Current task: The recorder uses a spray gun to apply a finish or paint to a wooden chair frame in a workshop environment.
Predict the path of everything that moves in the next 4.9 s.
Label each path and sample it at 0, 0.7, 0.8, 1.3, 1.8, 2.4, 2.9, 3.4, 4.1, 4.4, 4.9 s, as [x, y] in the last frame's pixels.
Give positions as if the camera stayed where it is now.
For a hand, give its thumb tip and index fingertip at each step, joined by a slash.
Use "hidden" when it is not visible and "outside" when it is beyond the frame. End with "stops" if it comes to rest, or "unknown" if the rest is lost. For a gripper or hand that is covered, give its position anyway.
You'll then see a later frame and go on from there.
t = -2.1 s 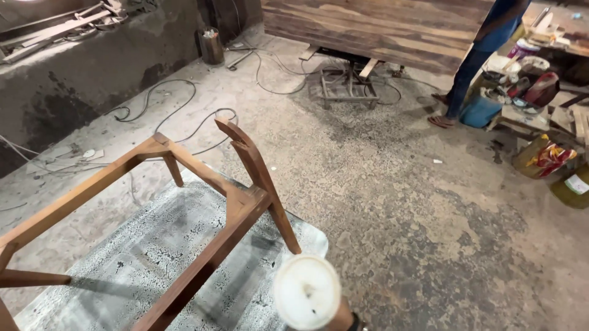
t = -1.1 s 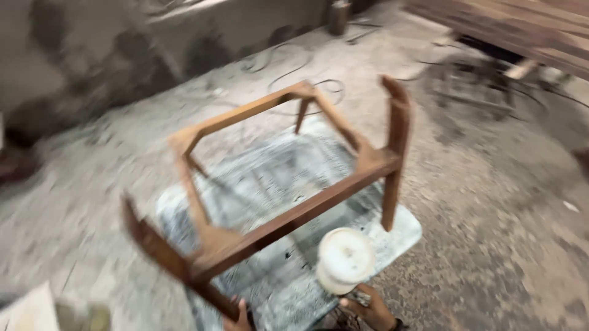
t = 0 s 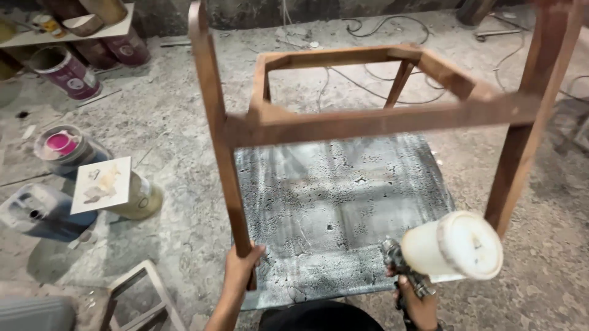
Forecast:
spray gun with white cup: [431, 252] [410, 145] [413, 129] [368, 141] [391, 107] [396, 93] [363, 112] [353, 133] [385, 161] [436, 149] [425, 162]
wooden chair frame: [377, 110] [384, 40] [378, 43] [368, 42] [376, 43] [374, 48] [380, 49] [376, 44] [378, 38] [375, 40] [371, 38]
left hand: [264, 248]/[255, 254] [268, 188]/[271, 185] [268, 187]/[272, 182] [268, 191]/[269, 184] [261, 196]/[262, 191] [251, 199]/[253, 196] [254, 197]/[255, 196] [250, 198]/[251, 196] [246, 184]/[248, 181] stops
right hand: [400, 276]/[397, 264] [382, 178]/[381, 169] [378, 159]/[376, 154] [349, 167]/[347, 171] [365, 127]/[359, 138] [372, 114]/[364, 119] [383, 135]/[382, 124] [375, 154]/[375, 139] [395, 187]/[400, 168] [415, 171]/[425, 161] [408, 187]/[422, 175]

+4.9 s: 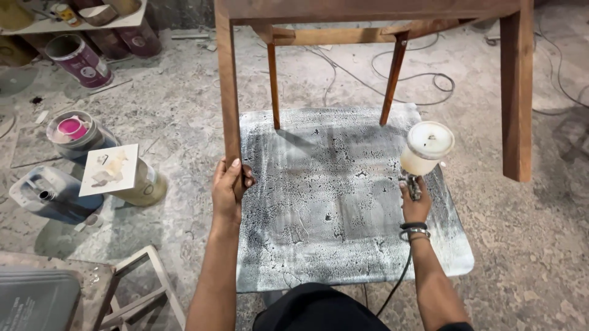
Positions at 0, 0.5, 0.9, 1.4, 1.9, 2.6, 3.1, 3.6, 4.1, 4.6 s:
spray gun with white cup: [421, 158] [462, 132] [410, 154] [384, 167] [416, 207] [415, 237] [430, 240] [440, 257] [416, 297] [375, 292]
wooden chair frame: [364, 26] [363, 29] [364, 39] [364, 35] [373, 77] [375, 158] [383, 159] [384, 169] [359, 180] [359, 180]
left hand: [236, 160]/[238, 159] [240, 164]/[243, 162] [249, 170]/[252, 164] [253, 180]/[256, 174] [261, 209]/[253, 198] [277, 234]/[273, 233] [280, 239]/[273, 233] [279, 250]/[273, 242] [250, 297]/[240, 291] outside
right hand: [403, 182]/[418, 172] [425, 150]/[441, 140] [372, 173]/[372, 171] [359, 194]/[368, 180] [392, 227]/[395, 216] [392, 252]/[392, 246] [407, 255]/[407, 247] [417, 284]/[413, 282] outside/[394, 317] [360, 327]/[358, 326]

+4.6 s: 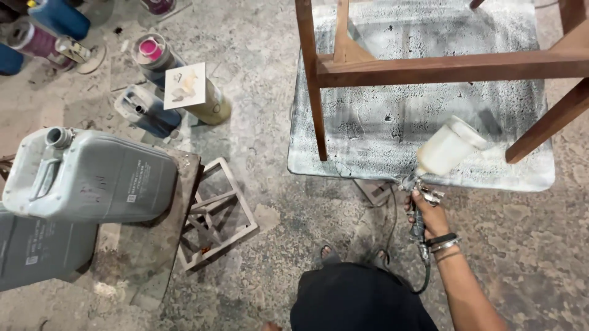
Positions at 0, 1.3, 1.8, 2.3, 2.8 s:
spray gun with white cup: [436, 160] [411, 163] [383, 194] [499, 179] outside
left hand: [283, 289]/[277, 289] [261, 258]/[256, 253] [250, 231]/[247, 225] [264, 238]/[262, 230] [273, 231]/[268, 222]
right hand: [416, 190]/[413, 192] [382, 194]/[381, 198] [350, 218]/[351, 221] [428, 192]/[446, 187] [512, 195]/[530, 191]

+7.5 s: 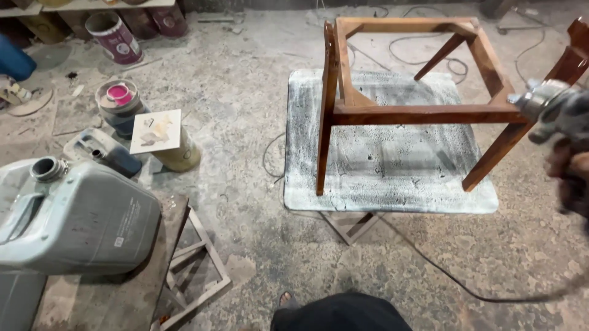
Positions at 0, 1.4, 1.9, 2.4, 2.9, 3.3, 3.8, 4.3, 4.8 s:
spray gun with white cup: [557, 106] [465, 203] [494, 176] [479, 208] [523, 179] [466, 174] [467, 171] [489, 216] [554, 285]
paint-stained square turntable: [382, 138] [382, 138] [382, 138] [382, 138] [382, 138] [381, 142] [385, 139] [392, 135] [407, 129]
left hand: [254, 308]/[246, 300] [282, 312]/[275, 304] outside/[300, 326] [318, 312]/[313, 304] [307, 218]/[305, 221] [301, 184]/[305, 192] [301, 184]/[305, 191] [308, 192]/[307, 202] [345, 228]/[341, 239]
right hand: [549, 148]/[548, 159] [438, 235]/[435, 234] [465, 205]/[459, 209] [466, 237]/[463, 233] [525, 200]/[540, 193] [490, 206]/[498, 180] [507, 203]/[507, 171] [498, 239]/[510, 219] [507, 285]/[508, 282]

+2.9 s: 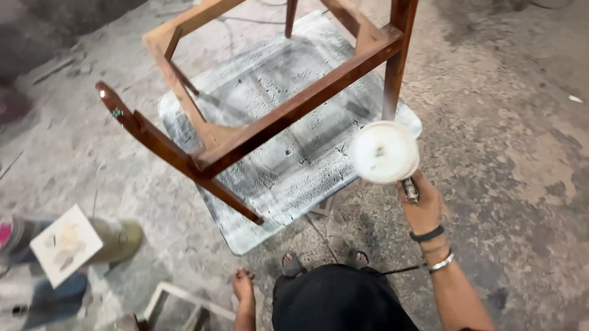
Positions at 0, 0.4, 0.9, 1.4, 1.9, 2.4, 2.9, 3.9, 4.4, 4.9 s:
spray gun with white cup: [388, 160] [342, 171] [336, 178] [380, 205] [460, 236] [443, 247] [495, 286] [550, 280] [472, 195] [508, 262]
paint-stained square turntable: [290, 124] [279, 132] [276, 134] [275, 136] [274, 140] [259, 141] [259, 141] [258, 145] [264, 147] [269, 145]
left hand: [243, 265]/[245, 265] [220, 235]/[229, 237] [219, 236]/[228, 236] [229, 240]/[237, 246] [282, 252]/[286, 260] [283, 274]/[278, 273] [262, 279]/[259, 276] [263, 262]/[256, 258] [295, 271]/[296, 268] [297, 265]/[297, 261]
right hand: [398, 182]/[408, 169] [377, 193]/[369, 167] [385, 192]/[368, 168] [397, 222]/[397, 202] [424, 257]/[425, 249] [413, 274]/[414, 269] [464, 314]/[453, 298] [473, 282]/[460, 269] [429, 215]/[436, 214] [441, 238]/[440, 236]

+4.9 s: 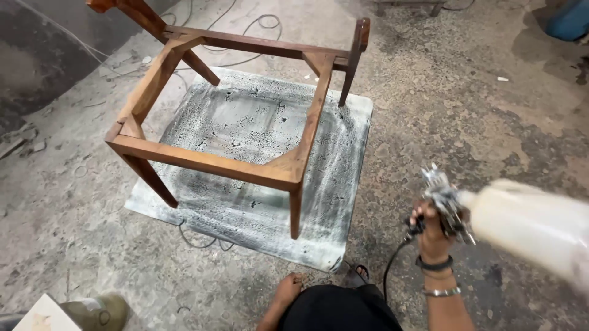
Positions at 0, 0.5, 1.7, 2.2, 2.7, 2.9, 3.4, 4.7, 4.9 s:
spray gun with white cup: [488, 211] [387, 133] [476, 170] [468, 178] [429, 213] [442, 194] [450, 216] [327, 213] [357, 183]
paint-stained square turntable: [258, 161] [258, 161] [249, 165] [277, 172] [281, 167] [277, 168] [280, 180] stops
left hand: [301, 281]/[300, 278] [246, 295]/[239, 287] [215, 240]/[198, 247] [294, 275]/[278, 273] [297, 286]/[270, 287] [285, 288]/[268, 287] [279, 311]/[286, 316] outside outside
right hand: [428, 207]/[427, 207] [364, 157]/[367, 160] [426, 188]/[424, 190] [441, 203]/[444, 198] [415, 240]/[414, 228] [424, 230]/[424, 222] [432, 251]/[430, 242] [336, 248]/[334, 246] [347, 226]/[343, 226]

